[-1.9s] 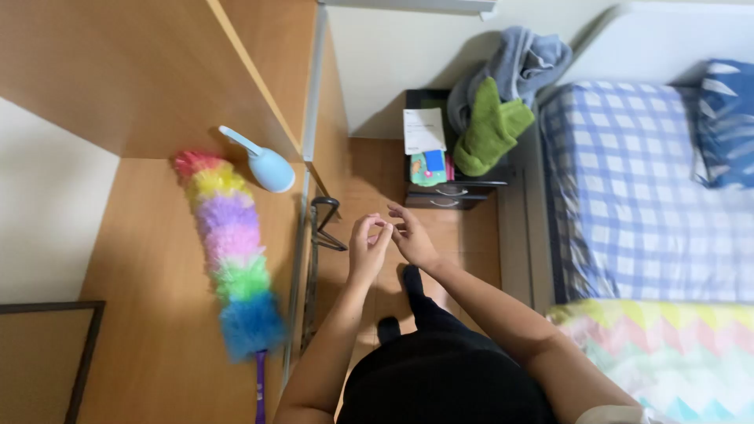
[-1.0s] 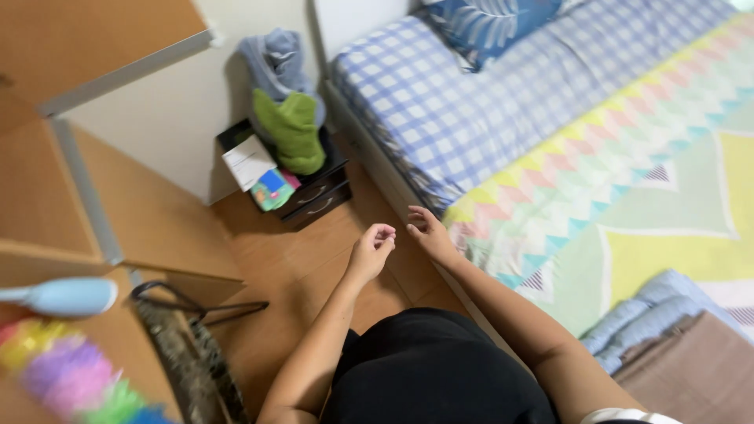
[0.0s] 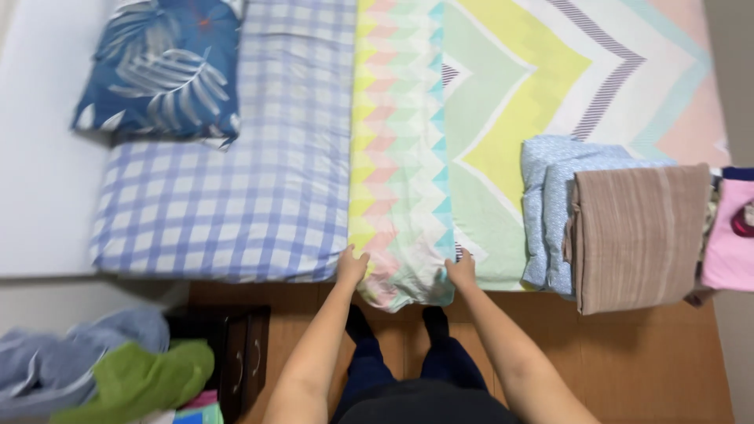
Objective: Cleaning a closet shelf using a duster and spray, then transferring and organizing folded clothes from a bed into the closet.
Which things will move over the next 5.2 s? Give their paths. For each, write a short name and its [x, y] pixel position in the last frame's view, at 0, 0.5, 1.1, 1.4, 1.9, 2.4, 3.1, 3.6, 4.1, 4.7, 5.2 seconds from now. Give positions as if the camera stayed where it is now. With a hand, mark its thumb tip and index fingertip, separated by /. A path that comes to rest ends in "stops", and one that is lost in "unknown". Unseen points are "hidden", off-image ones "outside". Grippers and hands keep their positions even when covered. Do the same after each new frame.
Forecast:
pastel zigzag blanket: [495, 135] [472, 148] [472, 159] [480, 160] [499, 223] [464, 115] stops
left hand: [368, 255]/[352, 245] [359, 234]/[354, 237] [351, 266]/[349, 262] [392, 297]/[396, 295] [403, 320]/[404, 312] [361, 400]/[359, 391] outside outside outside outside outside
right hand: [447, 258]/[463, 246] [434, 255]/[454, 253] [441, 296]/[446, 296] [446, 316]/[448, 315] [436, 306]/[436, 297] [388, 357]/[383, 331] outside/[197, 422] outside outside outside outside

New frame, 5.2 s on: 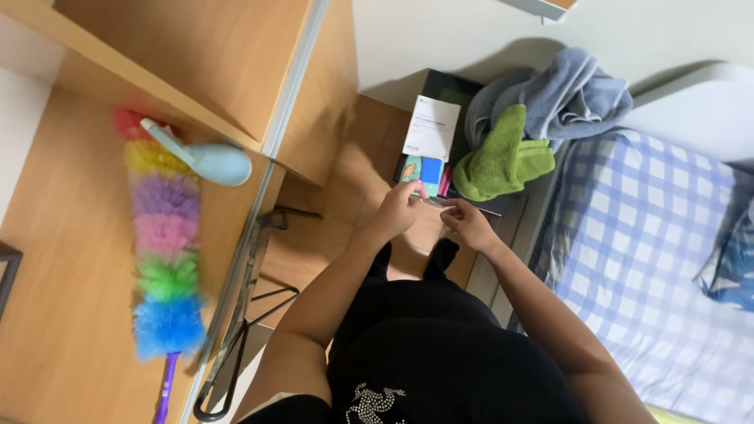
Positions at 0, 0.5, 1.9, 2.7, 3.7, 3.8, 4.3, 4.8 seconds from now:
pink cloth: hidden hidden [440, 169] [444, 167] [467, 182] [469, 185] [477, 191] [477, 188]
green and blue packet: [422, 173] [422, 173] [420, 169] [420, 171] [426, 167] [425, 166] [438, 165] [426, 164]
left hand: [418, 197]/[423, 196] [418, 197]/[415, 191] [428, 164]/[421, 154] [430, 163]/[420, 153] [436, 157]/[425, 147] [436, 157]/[425, 148] [434, 165]/[429, 157] [459, 177]/[454, 169]
right hand: [443, 215]/[443, 203] [453, 214]/[453, 205] [444, 175]/[454, 176] [448, 166]/[463, 171] [475, 186]/[476, 189] [477, 190]/[478, 192] [485, 199]/[486, 202] [489, 194]/[491, 195]

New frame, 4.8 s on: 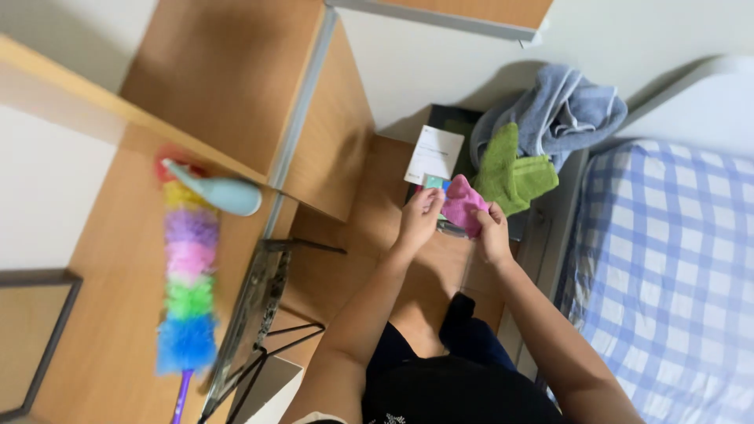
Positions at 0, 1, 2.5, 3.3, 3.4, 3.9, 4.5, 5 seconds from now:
pink cloth: [463, 205] [379, 172] [242, 113] [189, 69] [210, 48] [152, 86] [124, 52] [96, 78]
left hand: [441, 194]/[438, 188] [341, 150]/[349, 148] [271, 98]/[242, 98] [217, 48]/[189, 54] [238, 44]/[210, 43] [186, 70]/[153, 73] [142, 23]/[109, 33] outside
right hand: [476, 210]/[478, 211] [399, 164]/[405, 155] [261, 32]/[258, 27] [246, 1]/[238, 5] outside/[234, 1] outside outside outside

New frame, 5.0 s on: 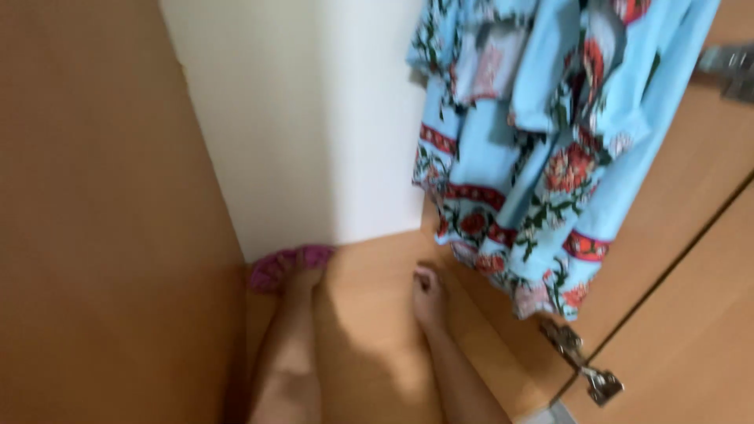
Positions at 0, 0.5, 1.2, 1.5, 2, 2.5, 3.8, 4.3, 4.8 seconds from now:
pink cloth: [290, 265] [414, 250] [472, 340] [478, 396] outside outside hidden hidden hidden
left hand: [411, 260]/[392, 237] [445, 271]/[427, 248] [502, 395]/[497, 352] outside/[504, 413] outside outside unknown
right hand: [417, 276]/[418, 271] [458, 284]/[459, 278] [494, 390]/[503, 380] outside outside unknown

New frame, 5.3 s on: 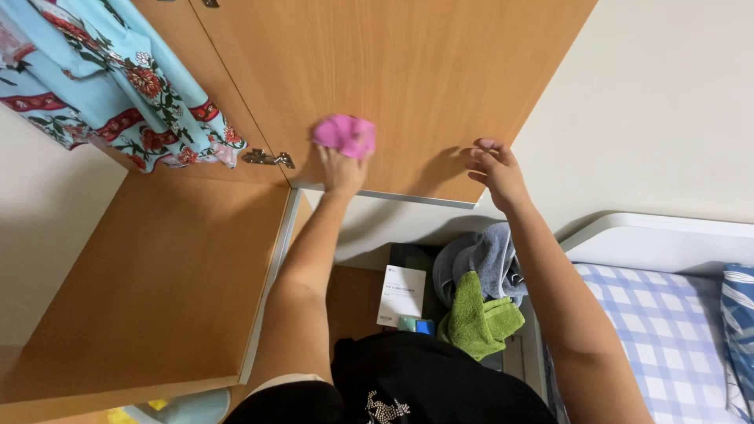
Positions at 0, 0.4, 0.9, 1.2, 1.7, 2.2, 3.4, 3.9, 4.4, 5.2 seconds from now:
pink cloth: [344, 134] [335, 178] [481, 194] [433, 200] [320, 199] [286, 414] outside outside outside outside
left hand: [367, 150]/[363, 125] [357, 157]/[330, 164] [455, 172]/[462, 167] [413, 177]/[421, 177] [310, 206]/[306, 192] outside outside outside outside outside
right hand: [478, 152]/[481, 144] [446, 157]/[444, 156] [482, 199]/[483, 198] [475, 211]/[474, 208] [406, 243]/[401, 239] [286, 404]/[278, 406] outside outside outside outside

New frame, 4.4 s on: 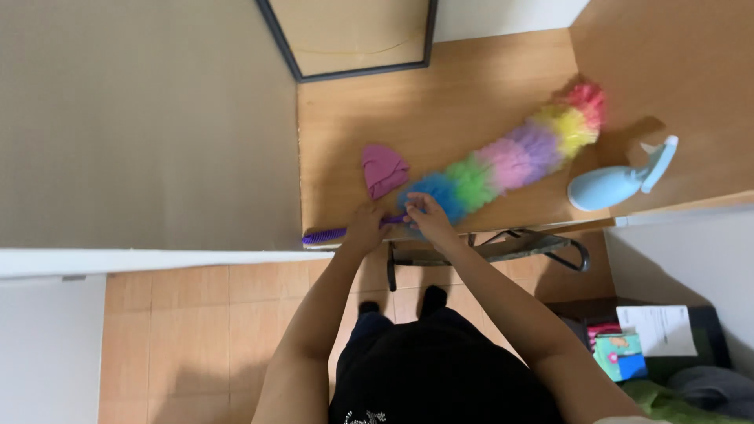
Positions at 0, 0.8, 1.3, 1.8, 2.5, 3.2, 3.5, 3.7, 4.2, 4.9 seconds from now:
rainbow feather duster: [481, 177] [483, 183] [464, 182] [468, 187] [491, 163] [529, 223] [551, 231] [568, 212] [612, 217] [593, 329]
light blue spray bottle: [613, 185] [613, 185] [613, 185] [613, 185] [613, 185] [604, 193] [621, 206] [653, 218] [707, 286] [692, 295]
folded table with black metal legs: [495, 249] [472, 264] [482, 265] [491, 261] stops
left hand: [392, 227]/[386, 216] [404, 234]/[399, 237] [398, 242]/[401, 231] [407, 248]/[407, 237] [444, 226]/[442, 222] [506, 304]/[498, 293] [549, 318]/[534, 309] [556, 292]/[539, 283] [582, 283]/[563, 281] [497, 389]/[474, 377]
right hand: [410, 207]/[408, 198] [467, 256]/[505, 256] [486, 267]/[473, 284] [545, 300]/[536, 306] [602, 217]/[628, 212] [613, 191]/[633, 177] [642, 195]/[638, 186] [691, 211]/[688, 200] [742, 261]/[737, 258] [733, 273]/[723, 262]

